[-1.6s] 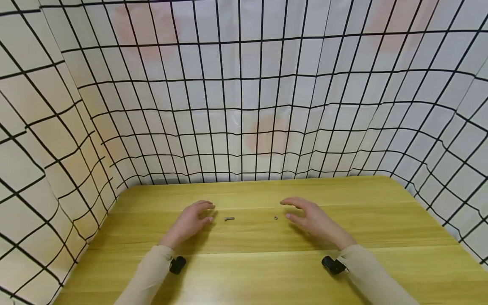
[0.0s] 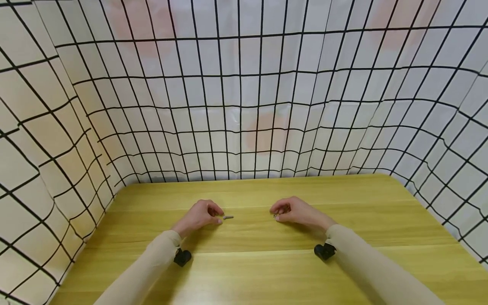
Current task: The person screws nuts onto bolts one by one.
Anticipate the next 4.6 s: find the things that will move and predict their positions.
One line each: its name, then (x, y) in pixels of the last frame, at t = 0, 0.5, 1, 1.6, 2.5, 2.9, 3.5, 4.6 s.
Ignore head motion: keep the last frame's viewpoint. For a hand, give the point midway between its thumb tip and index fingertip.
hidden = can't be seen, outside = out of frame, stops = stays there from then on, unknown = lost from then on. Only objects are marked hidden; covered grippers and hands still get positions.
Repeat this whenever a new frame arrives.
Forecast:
small metal bolt: (228, 218) (228, 217) (228, 216) (228, 216) (231, 210) (232, 205) (231, 200) (228, 191)
small metal nut: (274, 216) (275, 215) (275, 215) (274, 215) (274, 214) (274, 214) (274, 209) (272, 194)
left hand: (233, 216) (235, 216) (235, 216) (235, 216) (238, 210) (239, 204) (238, 200) (235, 191)
right hand: (281, 214) (282, 215) (282, 216) (282, 215) (282, 215) (283, 214) (282, 208) (280, 196)

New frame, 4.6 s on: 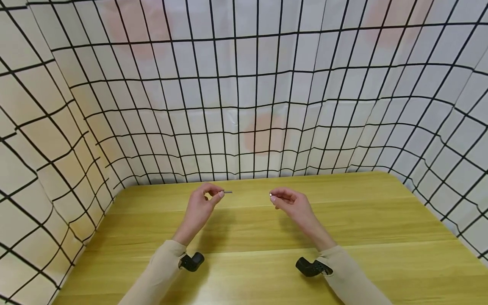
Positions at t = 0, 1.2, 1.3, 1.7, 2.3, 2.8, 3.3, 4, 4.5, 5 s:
small metal bolt: (227, 191) (226, 192) (227, 192) (229, 192) (233, 191) (236, 191) (238, 191) (243, 193) stops
small metal nut: (271, 194) (266, 191) (266, 190) (263, 190) (260, 190) (256, 190) (253, 191) (249, 193) stops
left hand: (234, 191) (233, 191) (233, 192) (235, 191) (239, 191) (241, 191) (243, 191) (248, 193) stops
right hand: (279, 195) (275, 192) (275, 191) (272, 191) (269, 191) (266, 191) (262, 192) (259, 193) stops

